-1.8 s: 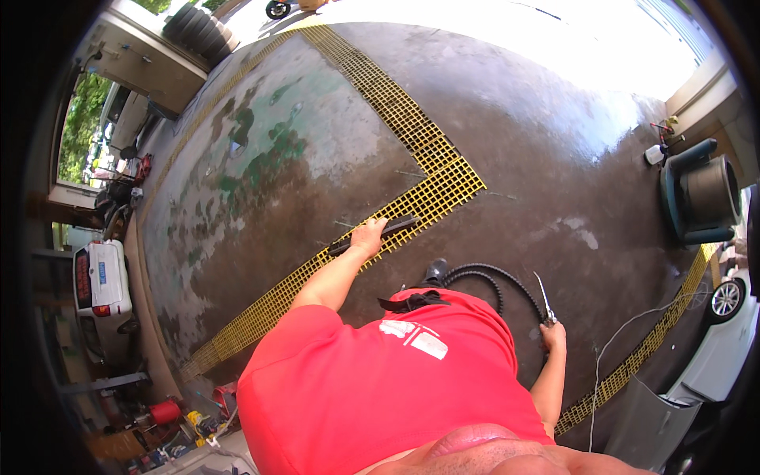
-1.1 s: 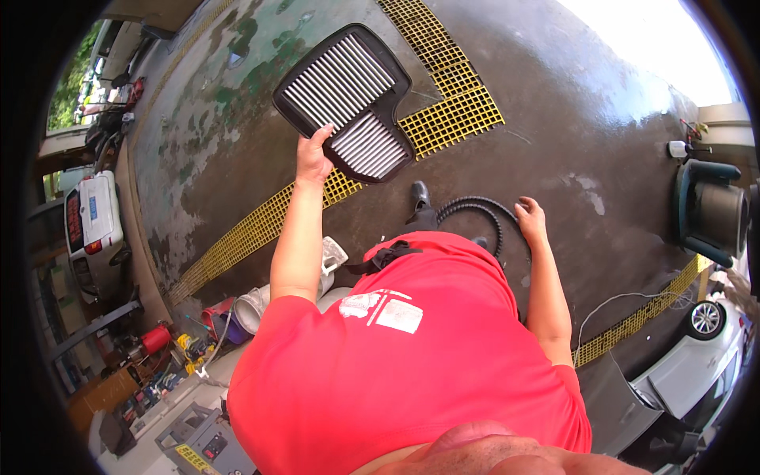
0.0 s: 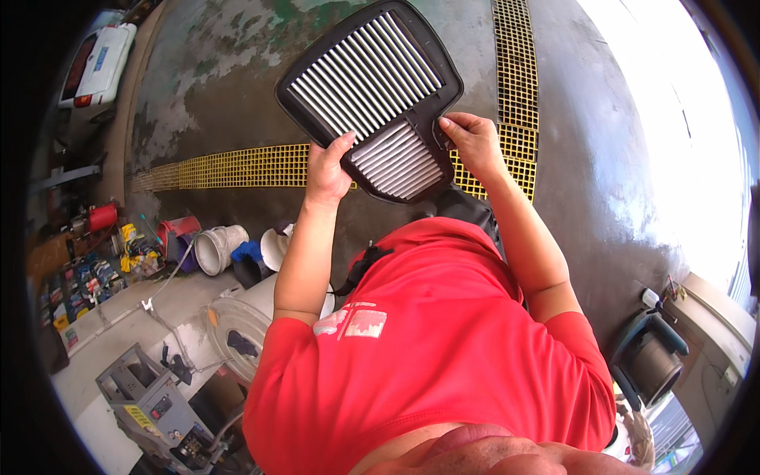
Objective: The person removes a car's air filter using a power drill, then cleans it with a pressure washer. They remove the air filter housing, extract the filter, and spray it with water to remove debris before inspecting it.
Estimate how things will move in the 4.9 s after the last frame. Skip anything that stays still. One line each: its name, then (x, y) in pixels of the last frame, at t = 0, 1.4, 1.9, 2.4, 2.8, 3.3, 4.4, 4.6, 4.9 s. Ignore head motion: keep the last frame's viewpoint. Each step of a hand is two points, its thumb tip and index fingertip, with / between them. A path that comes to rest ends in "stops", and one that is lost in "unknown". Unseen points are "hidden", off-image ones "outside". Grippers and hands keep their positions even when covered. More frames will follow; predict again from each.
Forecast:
black-framed pleated air filter: (375, 101) (338, 62) (343, 65) (342, 65) (339, 67) (332, 61) (328, 68) (329, 69) (335, 78)
left hand: (348, 136)/(347, 110) (307, 92)/(321, 82) (306, 88)/(321, 78) (305, 84)/(320, 77) (306, 83)/(314, 75) (307, 82)/(308, 68) (314, 89)/(306, 76) (316, 84)/(308, 72) (320, 84)/(316, 74)
right hand: (441, 122)/(437, 121) (397, 33)/(393, 40) (393, 49)/(376, 49) (388, 47)/(373, 47) (395, 57)/(376, 57) (391, 52)/(381, 57) (374, 80)/(387, 62) (371, 72)/(385, 53) (368, 79)/(381, 65)

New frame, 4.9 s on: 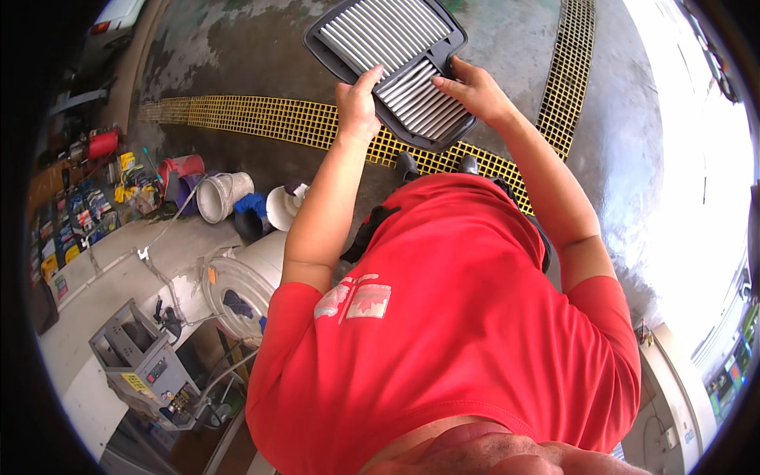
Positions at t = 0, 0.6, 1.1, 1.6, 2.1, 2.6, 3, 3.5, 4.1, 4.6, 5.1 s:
black-framed pleated air filter: (395, 63) (403, 67) (419, 73) (415, 64) (412, 66) (418, 69) (412, 70) (410, 74) (411, 74) (408, 74) (416, 68)
left hand: (378, 67)/(374, 52) (364, 75)/(375, 68) (379, 77)/(388, 65) (379, 82)/(380, 56) (375, 88)/(378, 62) (382, 90)/(382, 62) (381, 92)/(380, 66) (374, 94)/(375, 70) (374, 86)/(377, 66) (375, 85)/(379, 66) (396, 80)/(388, 58)
right hand: (435, 78)/(448, 60) (473, 71)/(476, 43) (477, 96)/(492, 27) (476, 101)/(514, 25) (471, 108)/(507, 39) (499, 51)/(500, 26) (493, 56)/(493, 36) (494, 92)/(495, 59) (480, 101)/(496, 60) (466, 98)/(493, 60) (472, 84)/(496, 49)

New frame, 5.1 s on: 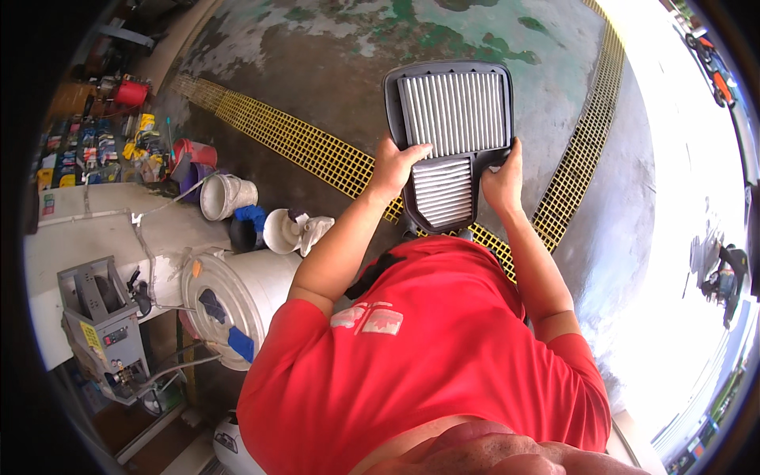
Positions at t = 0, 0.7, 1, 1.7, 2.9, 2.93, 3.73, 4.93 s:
black-framed pleated air filter: (446, 140) (447, 144) (409, 136) (299, 126) (184, 58) (183, 59) (162, 44) (146, 44)
left hand: (428, 147)/(427, 126) (391, 132)/(380, 109) (359, 123)/(320, 99) (269, 130)/(246, 119) (178, 75)/(171, 78) (176, 75)/(170, 78) (138, 73)/(150, 65) (141, 52)/(137, 58)
right hand: (490, 166)/(519, 138) (498, 176)/(517, 141) (477, 152)/(493, 121) (319, 65)/(327, 36) (187, 26)/(192, 24) (186, 26)/(191, 24) (174, 16)/(175, 18) (158, 24)/(161, 24)

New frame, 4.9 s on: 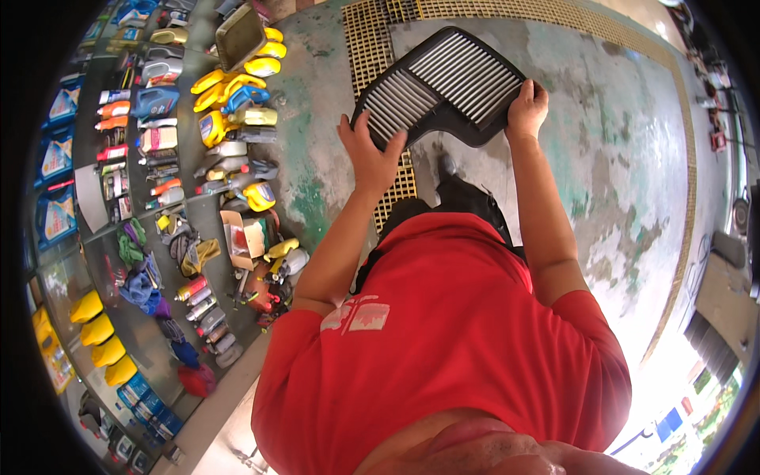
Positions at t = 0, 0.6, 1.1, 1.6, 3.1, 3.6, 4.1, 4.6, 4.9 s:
black-framed pleated air filter: (437, 91) outside outside hidden hidden hidden hidden hidden hidden
left hand: (398, 133)/(363, 112) outside outside outside unknown
right hand: (528, 79)/(527, 80) outside outside unknown

